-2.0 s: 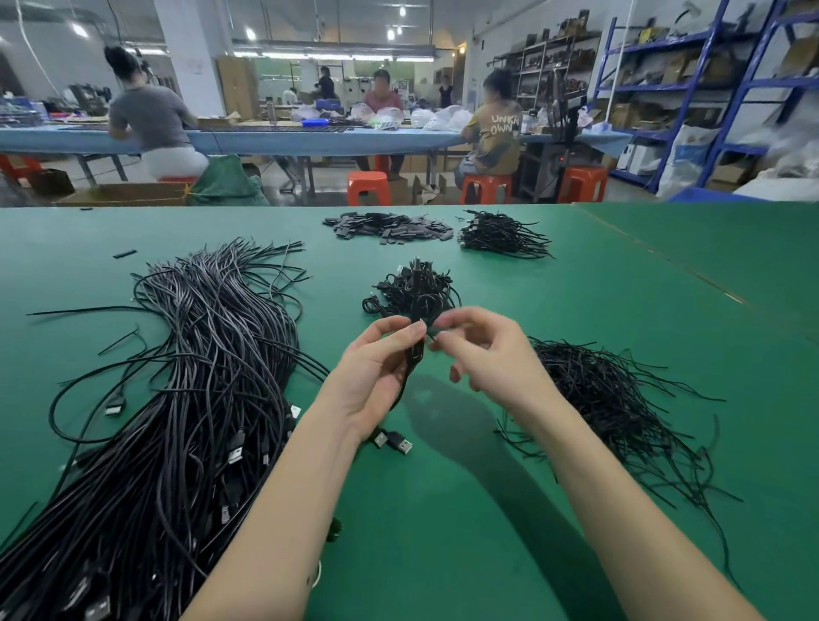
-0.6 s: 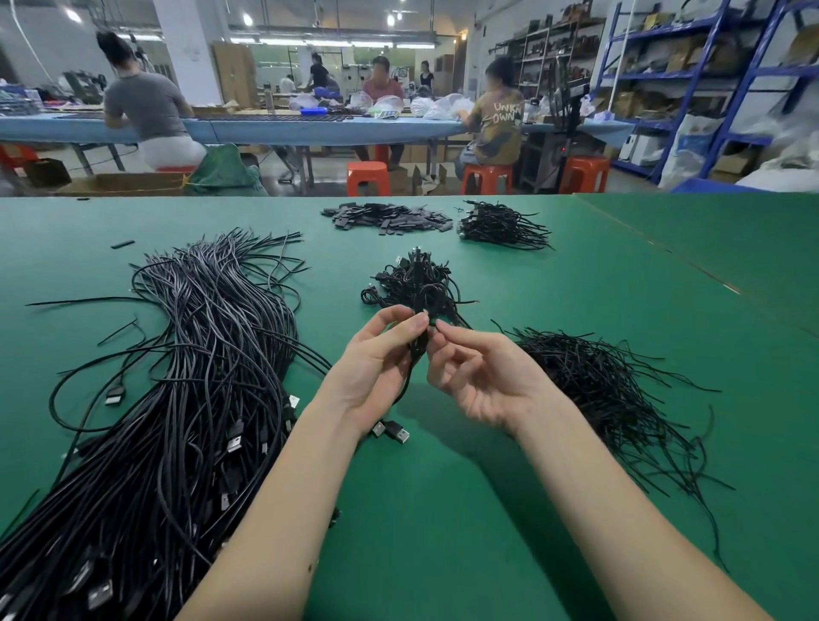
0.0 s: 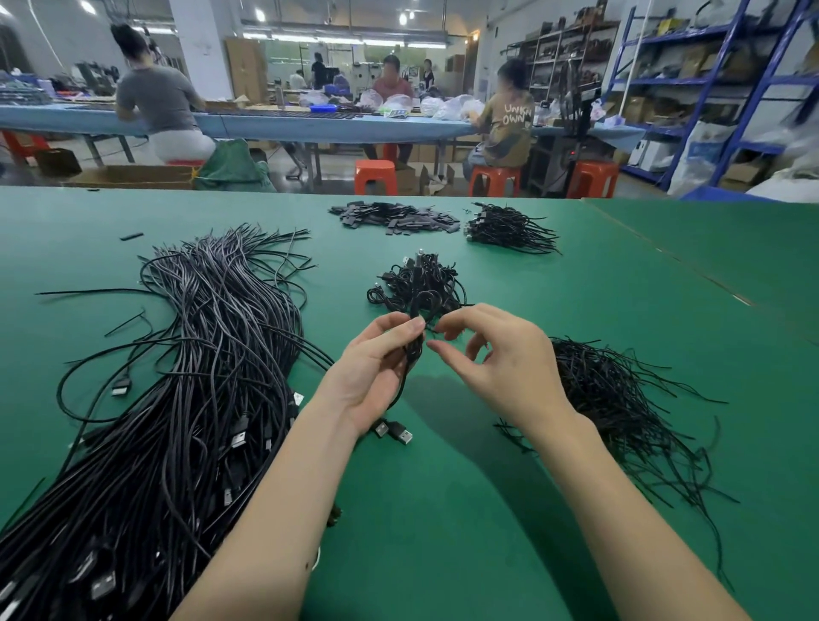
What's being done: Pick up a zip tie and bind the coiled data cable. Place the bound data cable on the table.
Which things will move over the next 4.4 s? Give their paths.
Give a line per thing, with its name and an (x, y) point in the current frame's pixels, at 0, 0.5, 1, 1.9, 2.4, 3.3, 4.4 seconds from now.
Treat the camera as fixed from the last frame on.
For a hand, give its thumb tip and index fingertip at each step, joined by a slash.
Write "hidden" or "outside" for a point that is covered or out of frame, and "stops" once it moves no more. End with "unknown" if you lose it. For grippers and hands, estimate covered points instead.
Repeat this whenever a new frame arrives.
black USB data cable: (415, 338) (419, 336) (416, 339) (431, 327) (404, 296) hidden hidden
black USB data cable: hidden hidden hidden hidden hidden (445, 335) (437, 388)
left hand: (421, 324)/(409, 317) (424, 325)/(412, 313) (422, 325)/(410, 318) (427, 308)/(424, 308) (385, 325)/(389, 329) (458, 335)/(457, 381) (387, 255)/(408, 273)
right hand: (430, 341)/(439, 332) (429, 332)/(432, 337) (442, 342)/(444, 322) (426, 330)/(437, 320) (400, 313)/(405, 303) (457, 324)/(461, 326) (453, 416)/(442, 426)

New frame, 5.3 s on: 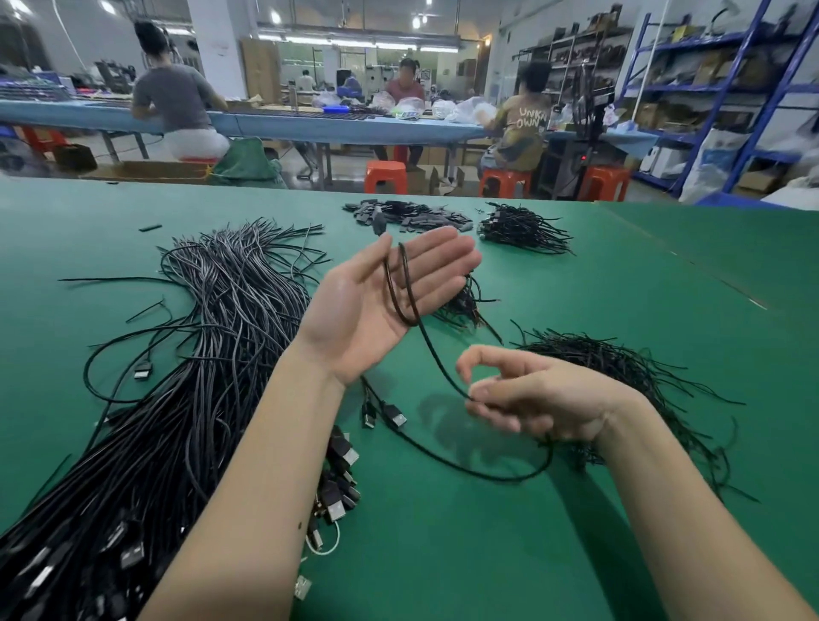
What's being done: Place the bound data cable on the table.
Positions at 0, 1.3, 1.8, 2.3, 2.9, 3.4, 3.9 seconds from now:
black USB data cable: (422, 327) (461, 338) (454, 321) (468, 337) (475, 310) (505, 319) (461, 309)
left hand: (398, 235)/(466, 240) (458, 307)/(469, 344) (441, 274)/(431, 293) (463, 291)/(456, 325) (475, 310)/(487, 316) (503, 323)/(507, 312) (447, 307)/(447, 314)
right hand: (471, 402)/(467, 380) (484, 335)/(473, 327) (473, 353)/(469, 342) (475, 327)/(463, 326) (488, 303)/(487, 299) (497, 292)/(501, 297) (556, 442)/(552, 430)

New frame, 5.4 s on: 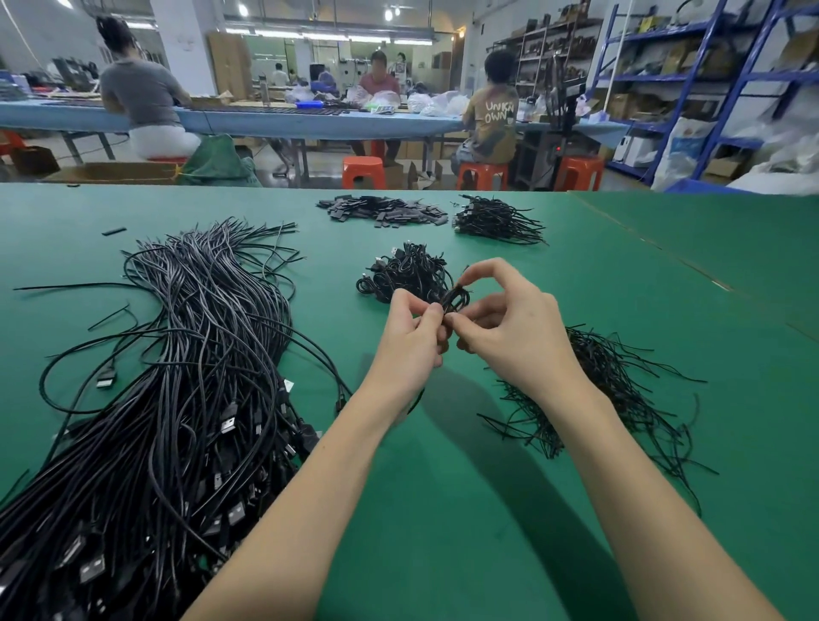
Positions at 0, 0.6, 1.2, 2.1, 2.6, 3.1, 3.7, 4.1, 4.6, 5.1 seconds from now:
black USB data cable: (447, 307) (427, 294) (462, 321) (400, 316) (401, 320) (407, 315) (418, 315) (406, 316) stops
thin black zip tie: (445, 314) (439, 307) (457, 313) (414, 302) (416, 299) (415, 303) (429, 305) (418, 308) stops
left hand: (433, 305)/(427, 316) (411, 294)/(411, 303) (455, 321)/(448, 331) (414, 313)/(416, 307) (415, 303)/(415, 296) (415, 303)/(407, 298) (423, 308)/(416, 298) (415, 307)/(413, 302) stops
right hand: (454, 317)/(461, 290) (446, 308)/(443, 303) (459, 311)/(458, 311) (415, 300)/(419, 305) (419, 301)/(419, 305) (428, 316)/(420, 297) (430, 310)/(431, 315) (419, 319)/(422, 307) (425, 309)/(434, 286) (427, 308)/(422, 312)

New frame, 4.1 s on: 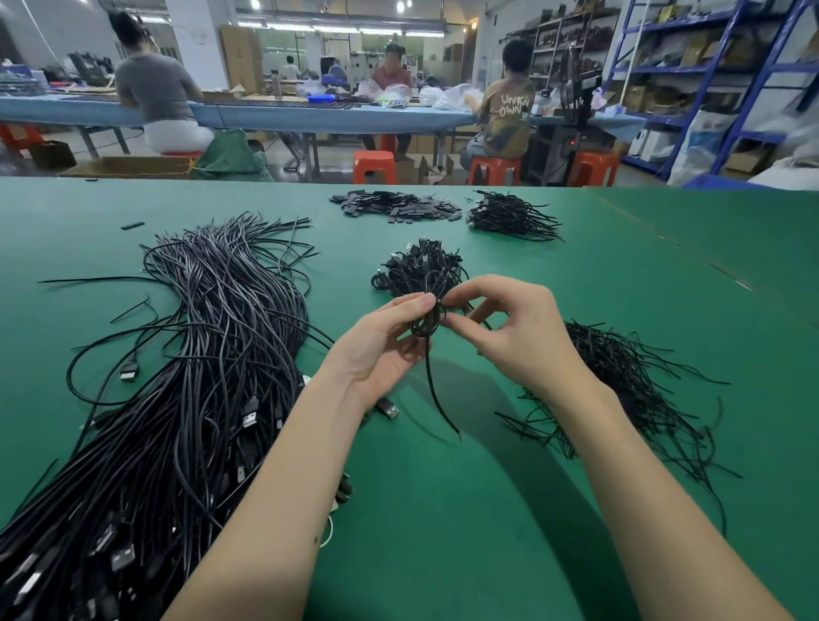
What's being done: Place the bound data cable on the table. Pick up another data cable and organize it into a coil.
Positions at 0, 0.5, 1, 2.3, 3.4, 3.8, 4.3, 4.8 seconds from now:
black USB data cable: (429, 314) (429, 309) (430, 312) (426, 318) (400, 278) hidden hidden hidden
large bunch of black USB cables: (207, 388) (207, 388) (207, 388) (207, 388) (207, 388) (207, 388) (207, 388) (195, 406)
left hand: (438, 305)/(435, 300) (436, 301)/(431, 294) (436, 305)/(432, 296) (429, 302)/(423, 298) (408, 313)/(416, 319) (367, 275)/(367, 304) (399, 295)/(382, 324) (379, 285)/(358, 307)
right hand: (442, 317)/(445, 305) (448, 306)/(457, 283) (450, 306)/(445, 310) (438, 312)/(438, 312) (400, 285)/(413, 274) (404, 278)/(392, 280) (336, 403)/(330, 404) (299, 389)/(291, 400)

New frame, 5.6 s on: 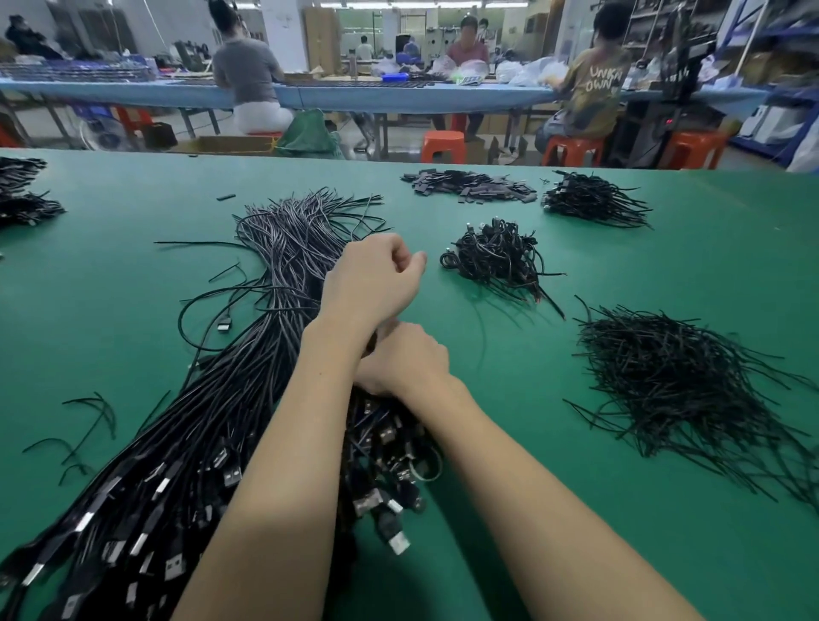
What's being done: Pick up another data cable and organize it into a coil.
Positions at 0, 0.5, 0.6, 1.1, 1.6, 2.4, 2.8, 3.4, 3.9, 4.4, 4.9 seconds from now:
black USB data cable: hidden hidden hidden hidden (427, 312) (523, 307) (559, 324) (564, 333) (583, 280) (479, 285) (494, 265)
left hand: (419, 251)/(403, 271) (435, 260)/(419, 283) (433, 261)/(418, 287) (410, 285)/(427, 294) (419, 252)/(436, 301) (498, 218)/(520, 225) (443, 229)/(449, 236) (420, 212)/(445, 226) (570, 282)/(606, 339) (465, 206)/(516, 208) (472, 222)/(534, 229)
right hand: (336, 363)/(372, 336) (404, 343)/(422, 334) (413, 344)/(429, 342) (395, 338)/(404, 329) (441, 314)/(432, 306) (492, 358)/(485, 374) (575, 329)/(538, 338) (620, 358)/(588, 345) (632, 251)/(626, 239) (558, 359)/(549, 359) (529, 324)/(528, 320)

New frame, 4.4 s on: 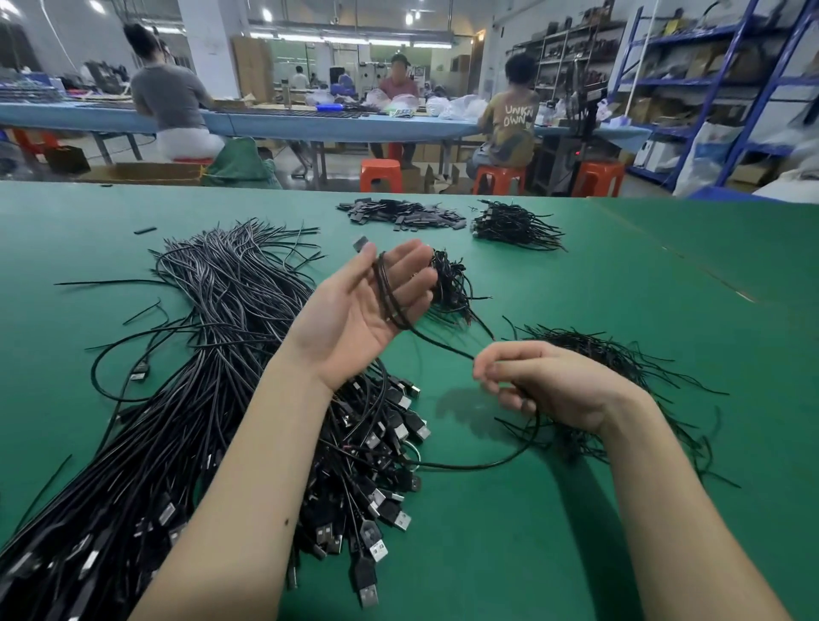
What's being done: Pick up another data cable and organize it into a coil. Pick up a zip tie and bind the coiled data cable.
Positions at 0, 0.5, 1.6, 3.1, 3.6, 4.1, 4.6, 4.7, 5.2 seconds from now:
black USB data cable: (403, 318) (415, 298) (441, 332) (457, 305) (481, 313) (452, 310) (438, 297) (437, 299) (453, 318)
thin black zip tie: hidden hidden hidden hidden hidden hidden (506, 417) (502, 412) (448, 314)
left hand: (384, 244)/(428, 246) (394, 257)/(450, 263) (440, 298)/(471, 330) (451, 314)/(453, 320) (480, 321)/(477, 319) (448, 316)/(450, 324) (430, 308)/(432, 315) (429, 308)/(430, 315) (443, 316)/(445, 324)
right hand: (482, 381)/(473, 383) (449, 352)/(447, 349) (465, 308)/(450, 297) (467, 302)/(451, 294) (474, 300)/(474, 317) (494, 325)/(495, 336) (515, 417)/(519, 415) (512, 405)/(517, 410) (454, 314)/(447, 315)

